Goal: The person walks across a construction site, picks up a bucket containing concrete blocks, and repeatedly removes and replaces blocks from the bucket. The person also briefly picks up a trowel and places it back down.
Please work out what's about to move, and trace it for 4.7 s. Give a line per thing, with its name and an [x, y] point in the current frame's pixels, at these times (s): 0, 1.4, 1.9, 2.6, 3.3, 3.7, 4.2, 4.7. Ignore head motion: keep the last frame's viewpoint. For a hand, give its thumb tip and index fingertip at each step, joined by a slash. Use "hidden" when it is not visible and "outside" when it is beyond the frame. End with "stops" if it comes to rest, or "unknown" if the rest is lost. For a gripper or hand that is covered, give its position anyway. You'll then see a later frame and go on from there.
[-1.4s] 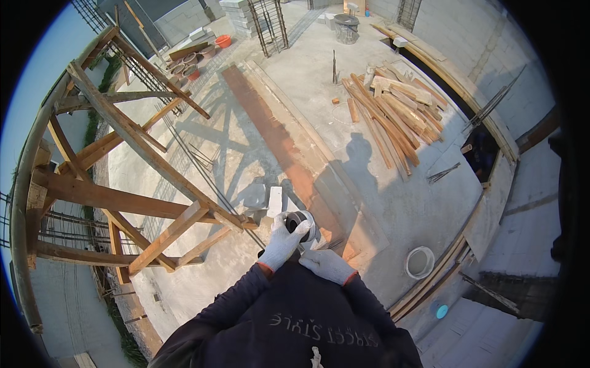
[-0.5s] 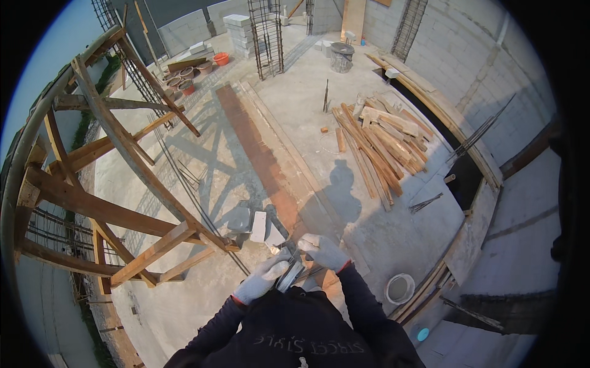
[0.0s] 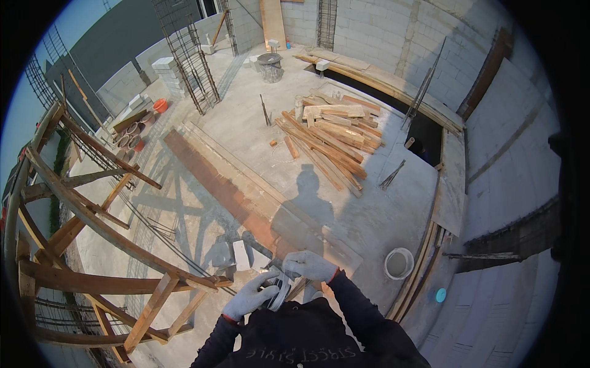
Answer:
spool of white string: [278, 291] [272, 283] [290, 308] [214, 254] [220, 252] [220, 252] [220, 252] hidden
stick hand broom: hidden hidden [296, 288] [296, 288] [304, 293] [287, 283] [244, 349] outside
left hand: [275, 292]/[274, 276] [263, 279]/[264, 269] [287, 310]/[277, 304] [221, 257]/[207, 251] [248, 324]/[239, 312] [264, 306]/[262, 305] [256, 341]/[266, 342] outside
right hand: [287, 267]/[284, 269] [299, 276]/[289, 268] [292, 322]/[288, 296] [286, 317]/[294, 321] [289, 300]/[294, 303] [282, 304]/[281, 304] [279, 356]/[279, 342] outside

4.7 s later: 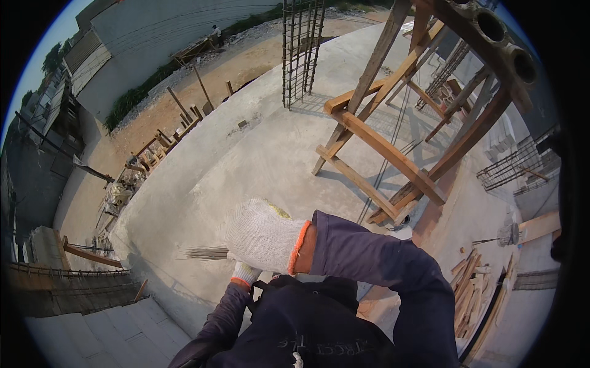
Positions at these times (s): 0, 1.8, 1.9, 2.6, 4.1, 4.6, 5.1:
stick hand broom: [218, 253] [210, 173] [219, 171] [255, 160] [300, 154] [240, 137] [234, 141]
left hand: [250, 242]/[258, 243] [203, 185]/[195, 192] [204, 186]/[196, 192] [211, 183]/[200, 187] [216, 161]/[207, 162] [217, 155]/[210, 162] [216, 154]/[210, 162]
right hand: [245, 259]/[245, 236] [213, 170]/[218, 170] [224, 164]/[229, 164] [266, 151]/[270, 152] [289, 154]/[286, 159] [232, 139]/[234, 143] [227, 142]/[230, 146]

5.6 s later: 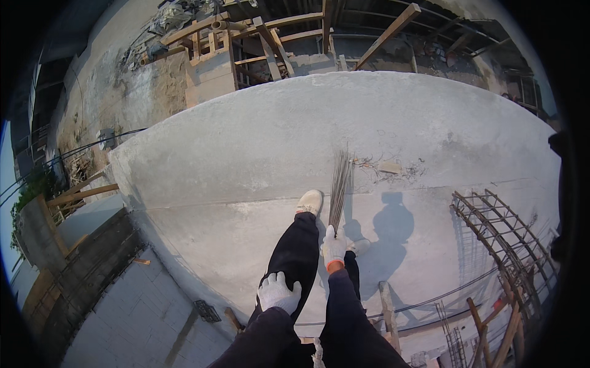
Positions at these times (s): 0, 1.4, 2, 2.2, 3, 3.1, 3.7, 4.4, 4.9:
stick hand broom: [338, 195] [400, 185] [393, 249] [369, 313] [312, 339] [299, 343] [239, 322] [241, 349] [243, 360]
left hand: [296, 283]/[280, 276] [288, 277]/[273, 264] [308, 277]/[291, 257] [319, 279]/[306, 253] [354, 318]/[350, 304] [345, 331]/[349, 316] [324, 342]/[329, 333] outside/[307, 366] [287, 367]/[289, 361]
right hand: [328, 224]/[327, 228] [395, 194]/[387, 195] [376, 268]/[365, 273] [357, 325]/[347, 329] [297, 341]/[294, 334] [288, 343]/[282, 336] [239, 322]/[233, 316] [239, 349]/[237, 347] [241, 358]/[238, 358]

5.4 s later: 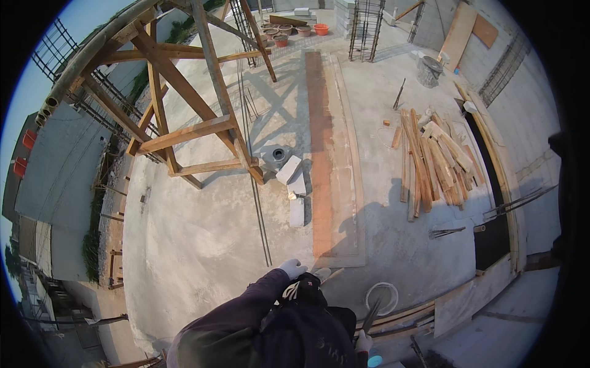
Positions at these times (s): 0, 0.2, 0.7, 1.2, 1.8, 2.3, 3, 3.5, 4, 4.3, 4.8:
stick hand broom: [371, 317] [385, 306] [395, 308] [385, 305] [399, 273] [418, 178] [402, 115] [387, 87] [390, 68] [398, 67] [378, 43]
left hand: [307, 268]/[298, 266] [299, 287]/[300, 296] [280, 318]/[284, 327] [268, 307]/[269, 317] [293, 223]/[293, 233] [354, 157]/[351, 164] [337, 87]/[334, 95] [336, 98]/[335, 107] [343, 60]/[341, 67] [353, 43]/[352, 50] [352, 61]/[355, 68]
right hand: [361, 330]/[358, 335] [379, 320]/[377, 324] [391, 325]/[392, 329] [380, 325]/[380, 331] [394, 280]/[393, 288] [418, 194]/[420, 197] [407, 124]/[407, 131] [390, 90]/[393, 97] [396, 72]/[398, 75] [404, 70]/[407, 73] [386, 45]/[389, 48]

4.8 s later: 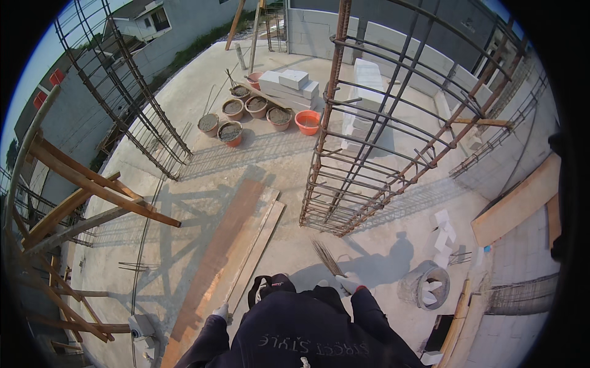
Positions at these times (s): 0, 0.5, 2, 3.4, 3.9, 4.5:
stick hand broom: [329, 261] [369, 285] [407, 238] [407, 244] [353, 285] [348, 278]
left hand: [227, 301]/[229, 308] [276, 247]/[270, 252] [404, 253]/[401, 258] [402, 263]/[395, 259] [360, 316]/[347, 317] [364, 298]/[357, 303]
right hand: [336, 278]/[339, 285] [365, 297]/[364, 304] [410, 269]/[402, 270] [437, 296]/[433, 298] [442, 285]/[440, 290] [426, 242]/[423, 248]

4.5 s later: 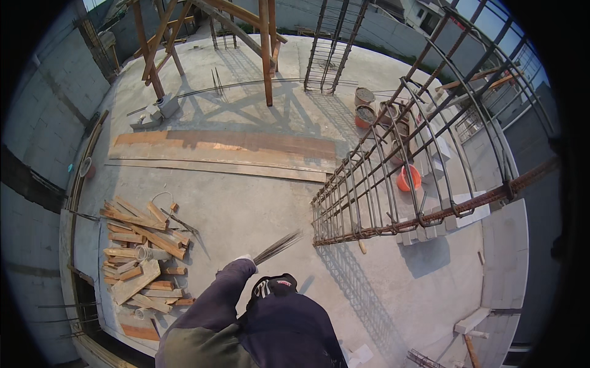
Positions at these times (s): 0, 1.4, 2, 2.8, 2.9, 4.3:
stick hand broom: [273, 250] [205, 289] [195, 206] [247, 98] [249, 98] [358, 75]
grey bucket containing concrete blocks: hidden [327, 275] [305, 248] [294, 173] [295, 173] [344, 127]
left hand: [255, 272]/[248, 269] [214, 308]/[211, 313] [188, 227]/[185, 230] [228, 101]/[222, 101] [230, 100]/[225, 101] [348, 71]/[341, 71]
right hand: [333, 329]/[326, 329] [329, 276]/[330, 280] [301, 254]/[306, 261] [312, 189]/[297, 185] [313, 188]/[299, 184] [354, 131]/[349, 124]

